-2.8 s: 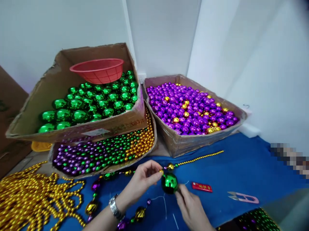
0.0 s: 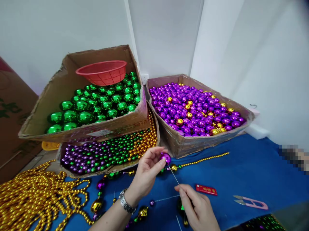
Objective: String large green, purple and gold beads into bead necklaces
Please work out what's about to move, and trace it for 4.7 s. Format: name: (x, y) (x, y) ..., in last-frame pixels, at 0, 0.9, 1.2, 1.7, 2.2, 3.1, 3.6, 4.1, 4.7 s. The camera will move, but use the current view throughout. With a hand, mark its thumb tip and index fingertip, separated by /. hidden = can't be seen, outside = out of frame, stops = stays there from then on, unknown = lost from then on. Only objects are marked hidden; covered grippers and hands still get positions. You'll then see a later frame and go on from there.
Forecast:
large purple bead: (166, 158) (178, 182) (176, 182) (176, 183) (174, 184) (171, 184) (177, 178) (180, 175) (181, 177)
small green bead: hidden hidden hidden hidden hidden (153, 155) (167, 160) (175, 165) (175, 166)
long beading needle: (174, 175) (168, 164) (166, 165) (167, 166) (163, 167) (162, 170) (168, 164) (171, 159) (170, 159)
left hand: (165, 159)/(164, 149) (136, 147)/(134, 146) (138, 148)/(137, 144) (136, 142)/(135, 141) (135, 148)/(138, 145) (153, 154)/(150, 153) (164, 142)/(164, 138) (182, 125)/(184, 120) (159, 142)/(162, 137)
right hand: (182, 192)/(174, 190) (183, 197)/(178, 196) (182, 195)/(177, 199) (183, 196)/(177, 198) (180, 197)/(175, 201) (178, 196)/(176, 204) (183, 190)/(178, 195) (186, 185)/(183, 193) (187, 189)/(181, 192)

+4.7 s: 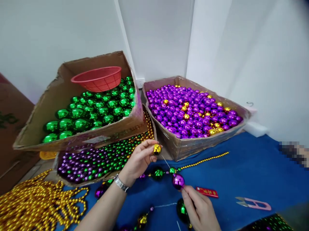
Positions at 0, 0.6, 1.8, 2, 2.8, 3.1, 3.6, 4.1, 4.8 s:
large green bead: (182, 210) (179, 212) (179, 213) (179, 214) (177, 218) (176, 217) (179, 214) stops
large purple bead: (178, 182) (172, 186) (169, 183) (170, 187) (169, 193) (166, 193) (171, 189) (173, 190) (175, 188)
small green bead: (172, 171) (165, 176) (162, 175) (164, 178) (162, 187) (159, 186) (163, 182) (165, 183) (168, 183)
large gold bead: (157, 150) (149, 160) (155, 169) (156, 172) (155, 180) (152, 181) (155, 177) (157, 178) (159, 179)
small purple bead: hidden hidden hidden hidden hidden (121, 164) (139, 168) (140, 170) (143, 171)
long beading needle: (167, 163) (160, 169) hidden hidden (147, 175) (142, 176) (147, 171) (149, 173) (151, 174)
left hand: (154, 147)/(157, 142) (148, 157)/(152, 151) (158, 171)/(155, 159) (160, 175)/(156, 162) (88, 172)/(93, 172) (117, 166)/(121, 159) (137, 169)/(141, 163) (138, 170)/(144, 163) (141, 170)/(146, 164)
right hand: (184, 194)/(179, 197) (179, 198)/(176, 206) (179, 195)/(173, 190) (174, 194)/(172, 188) (174, 195)/(172, 188) (172, 193)/(171, 186) (178, 191)/(177, 183) (180, 190)/(178, 183) (182, 188)/(180, 182)

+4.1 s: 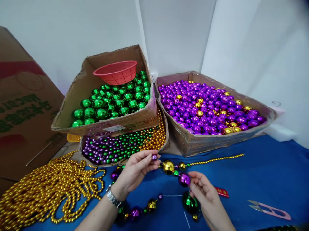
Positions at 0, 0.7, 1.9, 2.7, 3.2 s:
small gold bead: (195, 217) (195, 216) (195, 192) (186, 183) hidden
large purple bead: (184, 180) (186, 179) (191, 185) (195, 184) (173, 178)
small green bead: (176, 173) (179, 173) hidden (203, 185) (185, 176)
large gold bead: (168, 167) (170, 169) (189, 169) (212, 185) (191, 174)
small purple bead: (154, 157) (157, 158) hidden (220, 184) (197, 174)
long beading needle: (161, 162) (163, 162) hidden (291, 135) (270, 140)
left hand: (153, 157)/(157, 152) (155, 157)/(160, 152) (199, 154)/(198, 154) (169, 192)/(175, 170) (170, 190)/(176, 173)
right hand: (191, 181)/(189, 175) (193, 180)/(191, 174) (196, 173)/(189, 169) (273, 159)/(261, 155) (258, 164)/(245, 160)

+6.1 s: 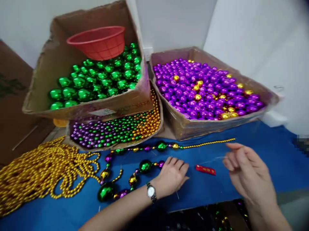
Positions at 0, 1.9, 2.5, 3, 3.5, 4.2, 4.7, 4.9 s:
large purple bead: (161, 165) (171, 160) stops
large green bead: hidden hidden (68, 72) (145, 140) (149, 141) (153, 144) (161, 152) (162, 155)
long beading needle: hidden hidden hidden (171, 155) (172, 155) (171, 160) (173, 164) (173, 165)
left hand: (189, 178)/(189, 168) (95, 109)/(98, 105) (84, 77)/(84, 74) (137, 131)/(151, 130) (150, 144)/(150, 128) (156, 150)/(153, 133) (161, 157)/(163, 146) (164, 161)/(158, 140)

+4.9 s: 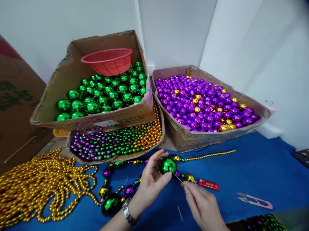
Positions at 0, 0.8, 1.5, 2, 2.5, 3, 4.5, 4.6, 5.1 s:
large green bead: (168, 167) (180, 176) (181, 176) (179, 182) (184, 184) (189, 186) (186, 192) stops
small gold bead: hidden hidden (163, 155) (176, 178) (188, 188) hidden (189, 199) (190, 201) (187, 198)
large purple bead: hidden hidden hidden hidden hidden hidden (158, 151) (160, 154) (180, 176)
long beading needle: (179, 178) (168, 164) (170, 164) (173, 162) (176, 160) (179, 158) (174, 169) (174, 169) (170, 164)
left hand: (171, 174)/(164, 152) (149, 148)/(150, 148) (163, 154)/(165, 151) (177, 174)/(176, 176) (193, 122)/(189, 118) (187, 113)/(187, 111) (160, 153)/(160, 145) (164, 158)/(163, 148) (159, 157)/(160, 145)
right hand: (189, 191)/(182, 185) (192, 191)/(185, 186) (195, 191)/(189, 189) (188, 190)/(184, 183) (188, 179)/(181, 176) (191, 177)/(183, 174) (190, 188)/(183, 182) stops

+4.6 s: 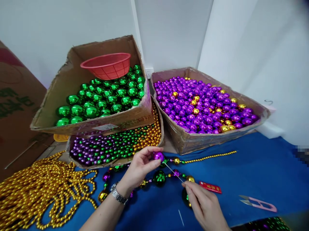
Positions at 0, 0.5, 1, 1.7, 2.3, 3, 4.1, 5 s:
large green bead: (186, 196) (185, 196) (186, 198) hidden hidden hidden (189, 197) (205, 186)
large purple bead: (158, 157) (180, 179) (180, 180) (176, 184) (179, 183) (171, 194) hidden (198, 177)
long beading needle: (174, 172) (169, 167) (169, 168) (163, 170) (167, 170) hidden (269, 157) hidden
multicolored bead necklace: (107, 176) (107, 176) (107, 176) (107, 176) (107, 176) (107, 176) (113, 177) (126, 164)
left hand: (162, 161)/(162, 151) (158, 161)/(159, 148) (126, 155)/(129, 153) (133, 152)/(136, 150) (156, 157)/(161, 156) (169, 191)/(169, 187) (195, 186)/(192, 194) (201, 158)/(201, 164)
right hand: (190, 191)/(182, 185) (189, 192)/(183, 187) (189, 194)/(183, 187) (187, 196)/(180, 190) (190, 195)/(183, 189) (180, 200)/(175, 195) (266, 157)/(258, 158) (245, 156)/(247, 152)

